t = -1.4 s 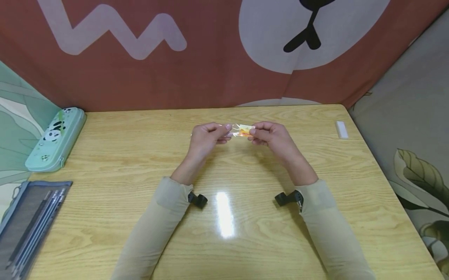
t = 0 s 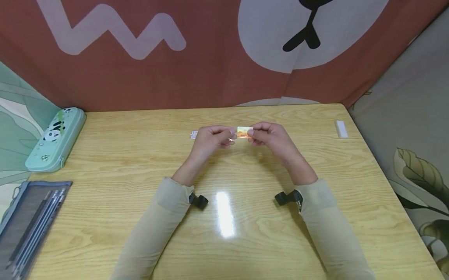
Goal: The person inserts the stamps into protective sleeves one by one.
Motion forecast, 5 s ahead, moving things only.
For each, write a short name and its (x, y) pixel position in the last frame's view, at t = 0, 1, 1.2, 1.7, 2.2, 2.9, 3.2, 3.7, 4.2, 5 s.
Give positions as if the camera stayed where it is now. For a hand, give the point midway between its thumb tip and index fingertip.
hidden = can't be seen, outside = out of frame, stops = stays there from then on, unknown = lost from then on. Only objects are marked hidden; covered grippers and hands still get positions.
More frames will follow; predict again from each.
clear plastic stamp sleeve: (239, 135) (241, 135) (241, 135) (241, 136) (241, 137) (241, 136) (240, 137) (249, 127) (248, 129) (241, 128)
left hand: (237, 131) (238, 134) (238, 134) (239, 134) (240, 134) (242, 135) (243, 135) (248, 128) (248, 129) (240, 128)
right hand: (250, 132) (253, 131) (252, 131) (252, 131) (251, 131) (250, 132) (250, 132) (259, 124) (259, 128) (273, 128)

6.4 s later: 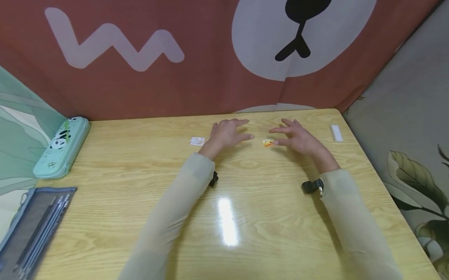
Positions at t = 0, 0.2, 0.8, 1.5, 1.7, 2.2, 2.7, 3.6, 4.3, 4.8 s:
yellow-orange stamp: (268, 143) (268, 143) (268, 143) (270, 143) (272, 139) (254, 132) (235, 139) (239, 136) (241, 132) (237, 127)
clear plastic stamp sleeve: hidden hidden hidden hidden (262, 133) (235, 125) (221, 134) (220, 130) (219, 132) (226, 136)
left hand: (254, 128) (257, 128) (262, 130) (264, 130) (262, 132) (241, 123) (220, 136) (220, 134) (220, 131) (227, 134)
right hand: (274, 137) (275, 138) (275, 141) (275, 142) (276, 138) (258, 132) (238, 137) (242, 134) (244, 129) (238, 126)

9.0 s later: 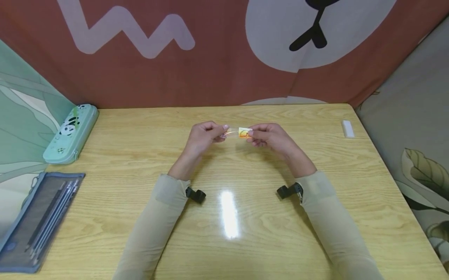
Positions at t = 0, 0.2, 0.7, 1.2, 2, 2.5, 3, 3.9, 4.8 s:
yellow-orange stamp: (246, 133) (246, 133) (248, 125) (246, 125) (245, 129) (245, 132) (248, 128) (249, 122) (249, 124)
right hand: (250, 132) (251, 132) (253, 125) (251, 126) (248, 132) (249, 133) (252, 130) (253, 122) (252, 126)

